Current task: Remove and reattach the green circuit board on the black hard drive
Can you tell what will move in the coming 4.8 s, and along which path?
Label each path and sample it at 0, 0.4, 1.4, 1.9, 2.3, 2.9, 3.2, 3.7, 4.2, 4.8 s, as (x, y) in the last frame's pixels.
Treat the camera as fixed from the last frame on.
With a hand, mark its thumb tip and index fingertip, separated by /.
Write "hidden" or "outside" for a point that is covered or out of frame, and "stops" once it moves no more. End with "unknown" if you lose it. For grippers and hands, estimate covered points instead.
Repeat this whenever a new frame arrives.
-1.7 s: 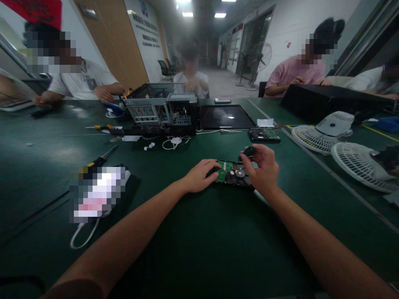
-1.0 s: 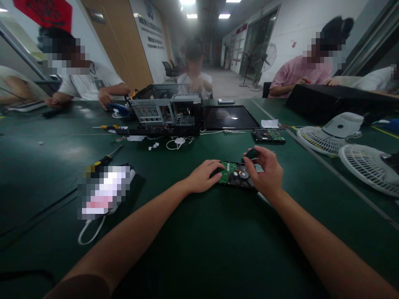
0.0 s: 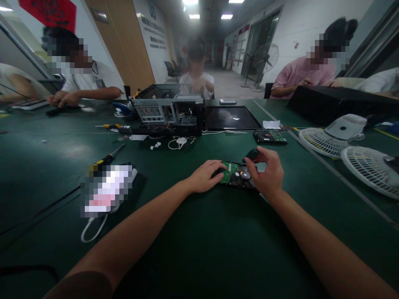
left hand: (223, 175)/(227, 169) (223, 175)/(227, 169) (223, 174)/(225, 161) (223, 175)/(224, 160) (223, 174)/(225, 160) (223, 175)/(225, 161) (223, 174)/(228, 163) stops

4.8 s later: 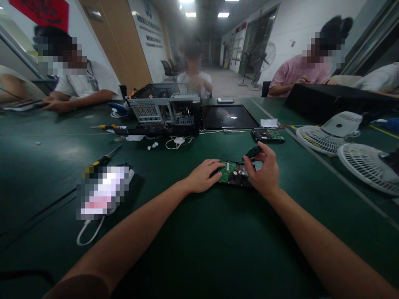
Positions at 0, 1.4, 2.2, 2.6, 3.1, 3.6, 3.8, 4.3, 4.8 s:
screwdriver with dark green handle: (250, 154) (274, 158) (275, 161) (260, 166) (238, 180) (239, 179) (246, 176) (268, 168) (268, 173)
left hand: (221, 174)/(226, 165) (224, 189)/(226, 161) (229, 197)/(228, 165) (230, 194)/(231, 171) (229, 193)/(230, 177) (229, 193)/(230, 177) (228, 192)/(231, 176) (229, 190)/(231, 174) (227, 185)/(225, 170)
right hand: (246, 158)/(258, 142) (269, 156)/(270, 155) (271, 161)/(274, 163) (251, 166)/(250, 165) (234, 181)/(230, 181) (232, 180)/(230, 181) (236, 176)/(233, 176) (257, 168)/(258, 170) (253, 161)/(252, 159)

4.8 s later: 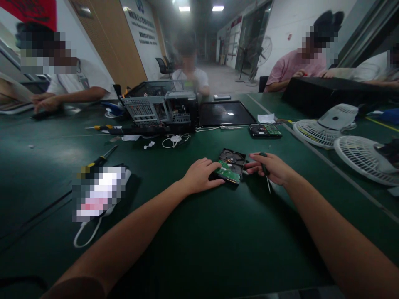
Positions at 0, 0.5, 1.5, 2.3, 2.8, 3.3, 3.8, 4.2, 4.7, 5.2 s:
screwdriver with dark green handle: (265, 169) (262, 168) (249, 153) (246, 156) (241, 157) (239, 157) (241, 156) stops
right hand: (250, 157)/(250, 155) (252, 153)/(251, 154) (248, 151)/(251, 143) (241, 156)/(246, 139) (239, 159)/(243, 141) (237, 161)/(240, 144) (237, 161)/(243, 140) stops

